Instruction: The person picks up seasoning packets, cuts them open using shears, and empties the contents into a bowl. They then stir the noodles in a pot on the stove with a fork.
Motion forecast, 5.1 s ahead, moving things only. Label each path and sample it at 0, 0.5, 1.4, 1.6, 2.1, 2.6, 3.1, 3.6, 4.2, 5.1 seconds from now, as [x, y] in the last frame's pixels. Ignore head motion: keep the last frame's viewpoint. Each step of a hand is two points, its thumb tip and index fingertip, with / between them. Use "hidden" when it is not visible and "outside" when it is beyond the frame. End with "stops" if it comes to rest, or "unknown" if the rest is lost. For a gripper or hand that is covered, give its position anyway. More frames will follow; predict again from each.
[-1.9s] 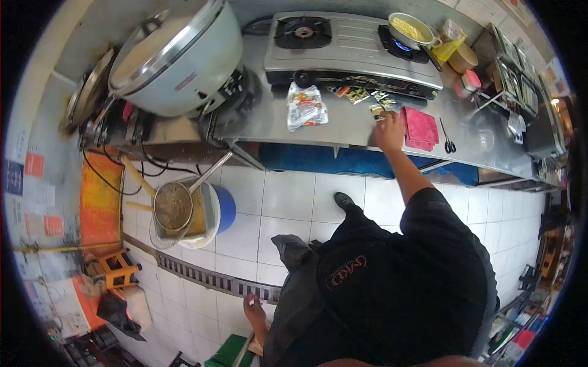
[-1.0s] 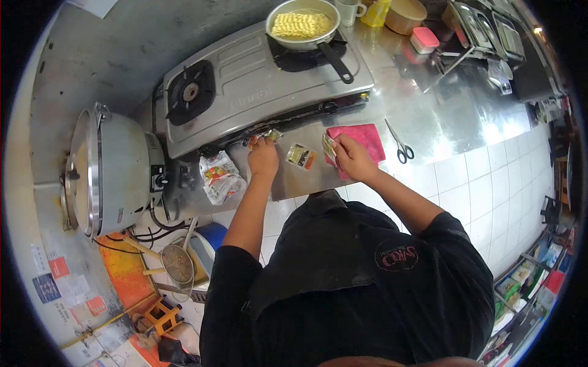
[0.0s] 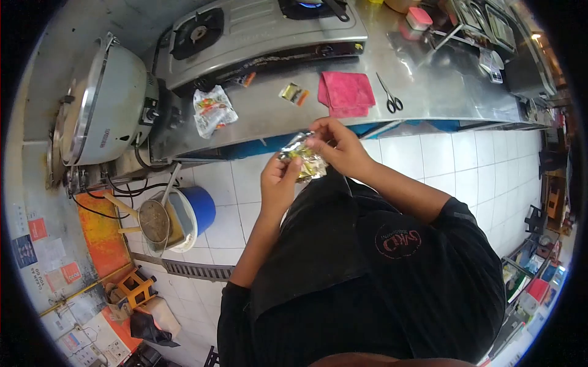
silver foil seasoning packets: [304, 157] [438, 178] [537, 202] [538, 204] [547, 185] [559, 169] [563, 154] [564, 163] [565, 130] [559, 119]
left hand: [296, 160]/[297, 152] [426, 170]/[425, 161] [529, 157]/[525, 162] [534, 143]/[530, 145] [544, 171]/[542, 171] [555, 168]/[554, 167] [560, 153]/[560, 154] [565, 162]/[563, 163] [563, 126]/[563, 128] [557, 114]/[557, 115]
right hand: [310, 145]/[312, 131] [445, 175]/[445, 175] [534, 204]/[530, 207] [536, 205]/[533, 208] [546, 188]/[543, 190] [557, 171]/[555, 171] [562, 155]/[561, 156] [562, 166]/[561, 168] [567, 142]/[566, 142] [561, 124]/[560, 124]

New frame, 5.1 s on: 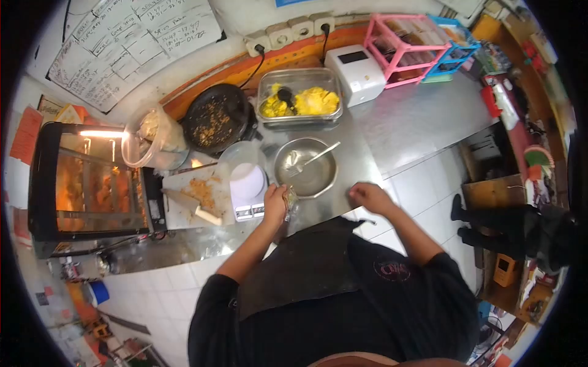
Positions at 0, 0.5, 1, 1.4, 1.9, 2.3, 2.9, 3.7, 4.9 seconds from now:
silver foil seasoning packets: [289, 203] [265, 278] [219, 339] [193, 347] [159, 348] [141, 339] [118, 327] [107, 329] [80, 289]
black-handled scissors: hidden hidden hidden hidden hidden hidden hidden [69, 302] [82, 270]
steel mixing bowl: [305, 168] [263, 236] [197, 316] [174, 330] [143, 333] [128, 331] [108, 320] [100, 321] [75, 279]
metal fork: [314, 158] [277, 215] [195, 307] [178, 318] [137, 324] [130, 323] [112, 314] [88, 320] [88, 320]
left hand: [284, 184]/[283, 190] [249, 264]/[250, 256] [205, 334]/[205, 330] [182, 343]/[182, 340] [154, 348]/[153, 346] [138, 340]/[137, 338] [113, 326]/[112, 324] [105, 329]/[105, 327] [78, 287]/[78, 286]
right hand: [352, 194]/[353, 194] [296, 194]/[296, 192] [192, 306]/[190, 305] [176, 319]/[176, 317] [140, 322]/[141, 321] [127, 320]/[128, 319] [113, 314]/[111, 312] [89, 321]/[90, 321] [76, 274]/[74, 271]

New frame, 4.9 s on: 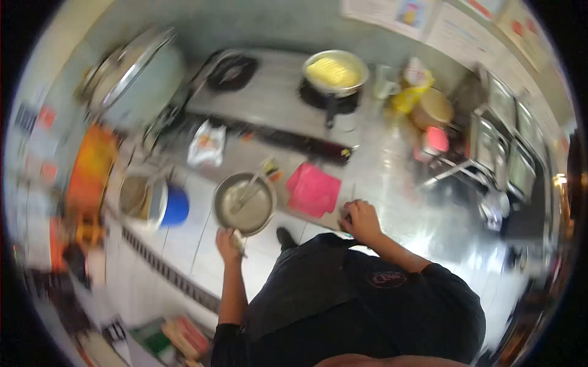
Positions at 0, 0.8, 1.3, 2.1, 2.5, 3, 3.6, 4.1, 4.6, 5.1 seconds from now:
silver foil seasoning packets: [239, 244] hidden hidden outside outside outside outside outside outside outside
black-handled scissors: [347, 213] [367, 218] [399, 304] outside outside outside outside outside outside outside
left hand: [231, 233]/[230, 228] [311, 154]/[316, 155] [429, 283]/[425, 286] outside outside outside outside outside outside outside
right hand: [342, 220]/[345, 207] [367, 239]/[375, 238] [388, 328]/[386, 330] outside outside outside outside outside outside outside

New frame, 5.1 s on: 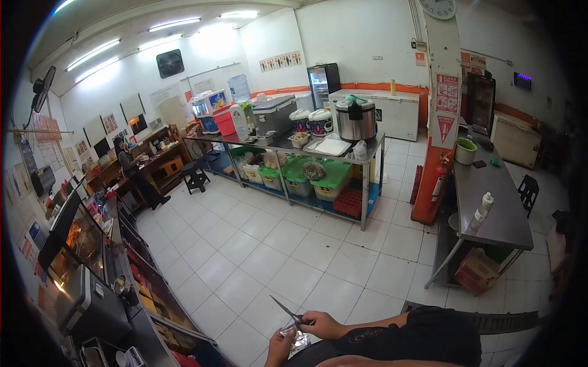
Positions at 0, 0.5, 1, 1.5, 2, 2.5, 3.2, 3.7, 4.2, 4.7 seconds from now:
silver foil seasoning packets: [296, 339] [303, 334] [297, 330] [290, 323] [287, 328] [290, 327] [282, 336] [238, 359] outside hidden
black-handled scissors: [294, 316] [299, 313] [296, 315] [299, 313] [292, 323] [296, 320] [281, 323] [286, 350] outside hidden
left hand: [291, 329]/[294, 329] [297, 324]/[300, 323] [291, 320]/[292, 315] [291, 322]/[296, 313] [280, 318]/[284, 323] [282, 324]/[293, 321] [275, 327]/[282, 328] [220, 357]/[227, 353] outside unknown
right hand: [300, 326]/[302, 326] [306, 325]/[307, 324] [304, 326]/[305, 322] [303, 323]/[304, 320] [301, 331]/[301, 329] [302, 329]/[302, 328] [297, 336]/[297, 335] [289, 358]/[302, 359] outside unknown

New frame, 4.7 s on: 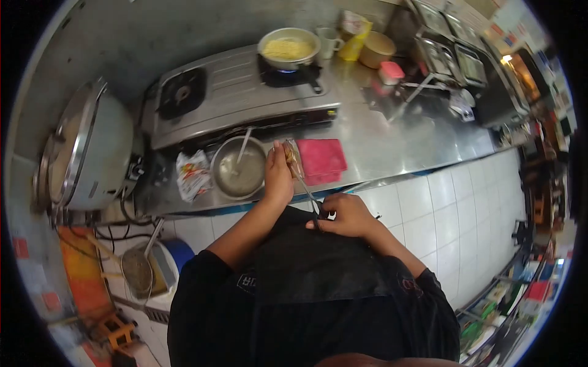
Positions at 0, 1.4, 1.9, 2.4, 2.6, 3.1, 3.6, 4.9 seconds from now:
silver foil seasoning packets: [292, 159] [238, 145] [237, 155] [235, 156] [236, 156] [245, 160] [230, 161] [225, 179]
black-handled scissors: [312, 200] [279, 177] [265, 176] [261, 171] [258, 170] [265, 172] [317, 165] [322, 172]
left hand: [276, 144]/[291, 150] [226, 139]/[233, 142] [230, 149]/[233, 152] [231, 148]/[234, 149] [233, 149]/[235, 150] [240, 153]/[243, 156] [227, 154]/[230, 159] [220, 167]/[224, 172]
right hand: [312, 228]/[333, 219] [274, 188]/[292, 186] [253, 180]/[275, 188] [251, 176]/[273, 184] [247, 175]/[268, 182] [256, 176]/[276, 185] [316, 172]/[325, 168] [188, 166]/[193, 160]

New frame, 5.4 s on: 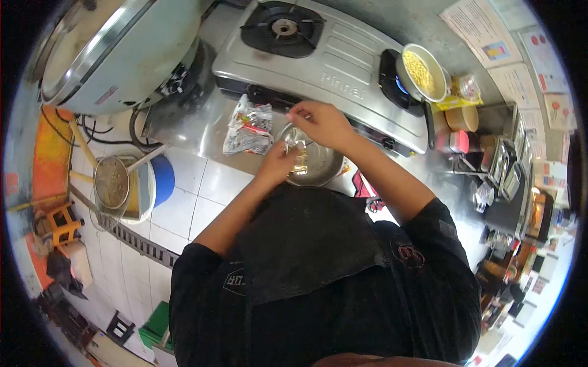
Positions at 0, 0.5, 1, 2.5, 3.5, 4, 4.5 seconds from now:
silver foil seasoning packets: [297, 156] [332, 156] [329, 162] [319, 160] [317, 159] [318, 153] [321, 153]
left hand: [299, 145]/[298, 150] [329, 160]/[324, 152] [336, 166]/[330, 155] [316, 167]/[311, 159] [317, 161]/[320, 155] [312, 157]/[315, 150] [314, 155]/[307, 152]
right hand: [291, 119]/[296, 115] [338, 161]/[338, 153] [339, 166]/[341, 161] [327, 169]/[330, 164] [332, 161]/[332, 155] [332, 160]/[331, 154] [335, 156]/[335, 152]

